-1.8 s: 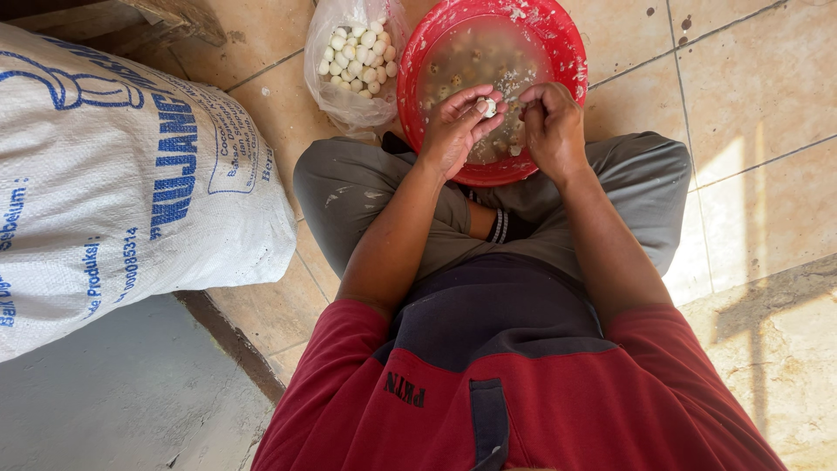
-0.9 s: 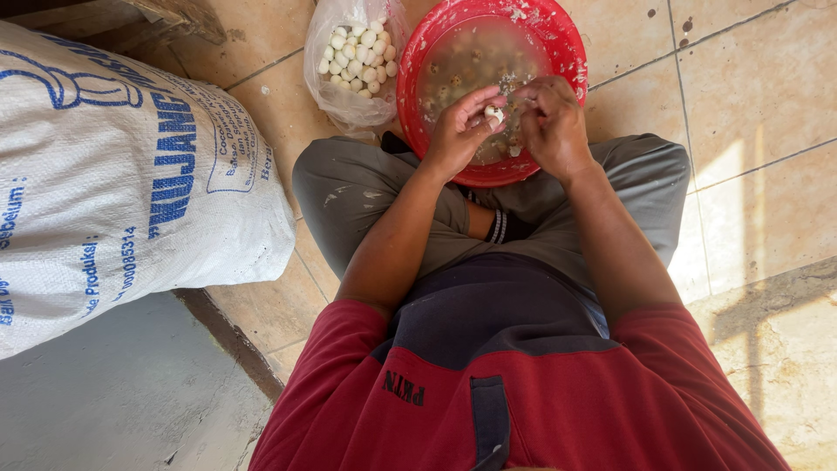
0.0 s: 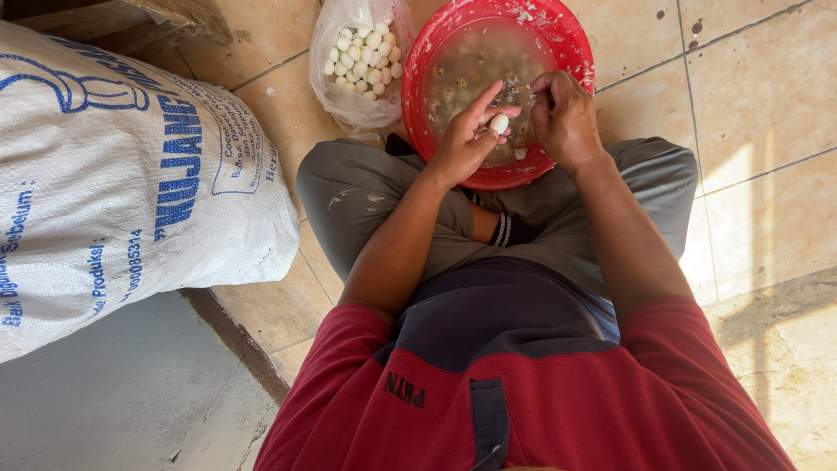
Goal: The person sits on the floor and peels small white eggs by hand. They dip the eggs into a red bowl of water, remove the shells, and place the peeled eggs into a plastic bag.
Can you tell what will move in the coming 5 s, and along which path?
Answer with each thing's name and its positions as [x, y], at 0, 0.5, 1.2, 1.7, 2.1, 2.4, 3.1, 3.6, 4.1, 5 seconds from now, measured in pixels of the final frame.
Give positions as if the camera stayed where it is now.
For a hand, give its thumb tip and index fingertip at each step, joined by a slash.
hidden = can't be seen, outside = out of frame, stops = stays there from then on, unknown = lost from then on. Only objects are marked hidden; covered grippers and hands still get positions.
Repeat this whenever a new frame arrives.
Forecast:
small white quail egg: [498, 124] [360, 68] hidden hidden hidden hidden hidden hidden hidden hidden
left hand: [497, 131]/[499, 80] [353, 51]/[345, 43] [473, 110]/[473, 90] [461, 117]/[465, 102] [458, 95]/[463, 80] [462, 72]/[467, 57] [468, 75]/[474, 60] [458, 69]/[468, 55] [458, 71]/[468, 58] [495, 106]/[501, 85]
right hand: [538, 99]/[534, 91] [518, 72]/[513, 46] [478, 174]/[473, 163] [466, 178]/[466, 159] [471, 174]/[471, 159] [470, 173]/[473, 164] [478, 173]/[468, 164] [462, 178]/[455, 151] [461, 174]/[452, 158] [514, 90]/[513, 86]

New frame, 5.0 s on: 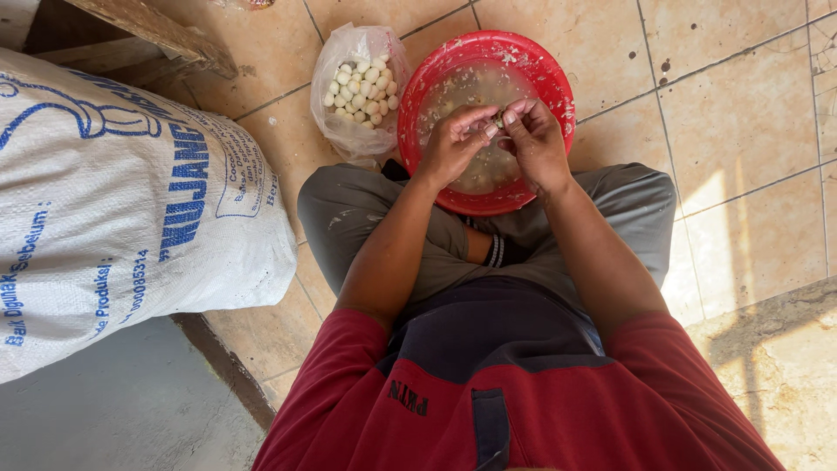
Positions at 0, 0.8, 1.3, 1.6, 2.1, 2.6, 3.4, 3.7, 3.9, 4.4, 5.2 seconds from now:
right hand: [509, 114]/[509, 111] [510, 117]/[510, 109] [515, 115]/[519, 108] [531, 104]/[528, 99] [513, 120]/[513, 115] [515, 125]/[509, 116] [511, 123]/[511, 114] [508, 117]/[509, 111] [511, 117]/[516, 110] [521, 122]/[519, 113] [507, 118]/[503, 113]

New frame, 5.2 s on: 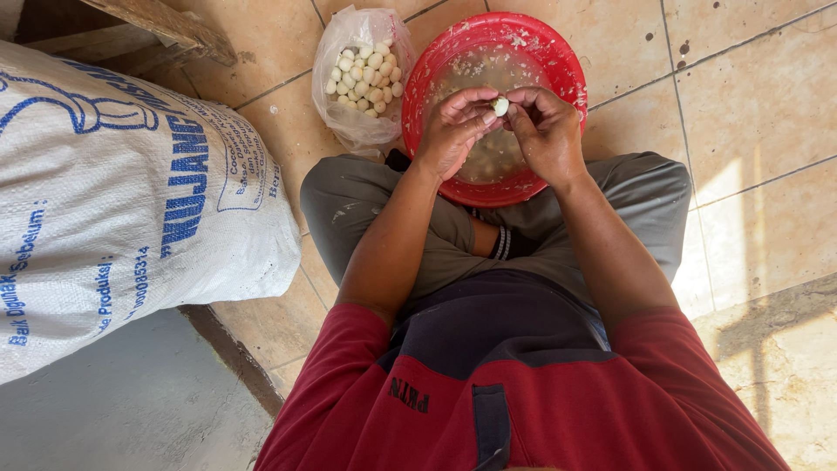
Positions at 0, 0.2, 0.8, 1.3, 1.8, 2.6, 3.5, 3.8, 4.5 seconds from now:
small speckled quail egg: [501, 106] [503, 109] [500, 109] [505, 115] [503, 116] [505, 120] [488, 133] [489, 150] [493, 150]
left hand: [490, 115]/[494, 94] [499, 125]/[499, 104] [490, 117]/[493, 97] [497, 123]/[500, 106] [495, 121]/[498, 104] [492, 115]/[500, 106] [482, 128]/[485, 120] [484, 135]/[479, 134] [487, 143]/[491, 137]
right hand: [509, 107]/[505, 102] [517, 108]/[514, 99] [525, 101]/[522, 95] [520, 106]/[521, 101] [518, 112]/[515, 105] [518, 115]/[512, 107] [530, 126]/[527, 119] [502, 160]/[500, 146] [517, 137]/[522, 133]

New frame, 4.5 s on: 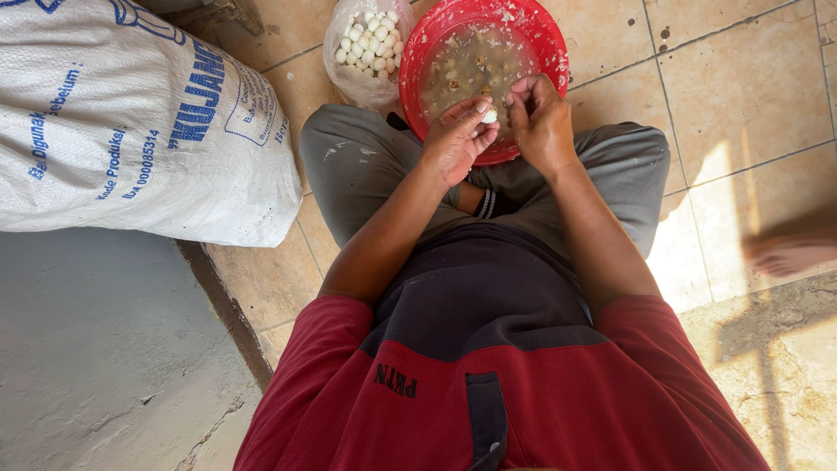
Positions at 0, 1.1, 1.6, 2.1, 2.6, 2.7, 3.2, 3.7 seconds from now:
small speckled quail egg: [488, 115] [487, 113] [475, 102] [460, 103] [463, 106] [463, 111] [463, 130] [427, 127]
left hand: [481, 106]/[487, 103] [481, 108]/[491, 95] [464, 102]/[475, 85] [458, 108]/[463, 86] [464, 111]/[470, 93] [470, 116]/[475, 96] [469, 112]/[470, 110] [433, 128]/[433, 118]
right hand: [509, 98]/[513, 94] [520, 97]/[520, 91] [529, 103]/[525, 86] [499, 124]/[502, 113] [536, 108]/[551, 80] [578, 159]/[591, 132] [511, 153]/[501, 142] [489, 123]/[493, 102]

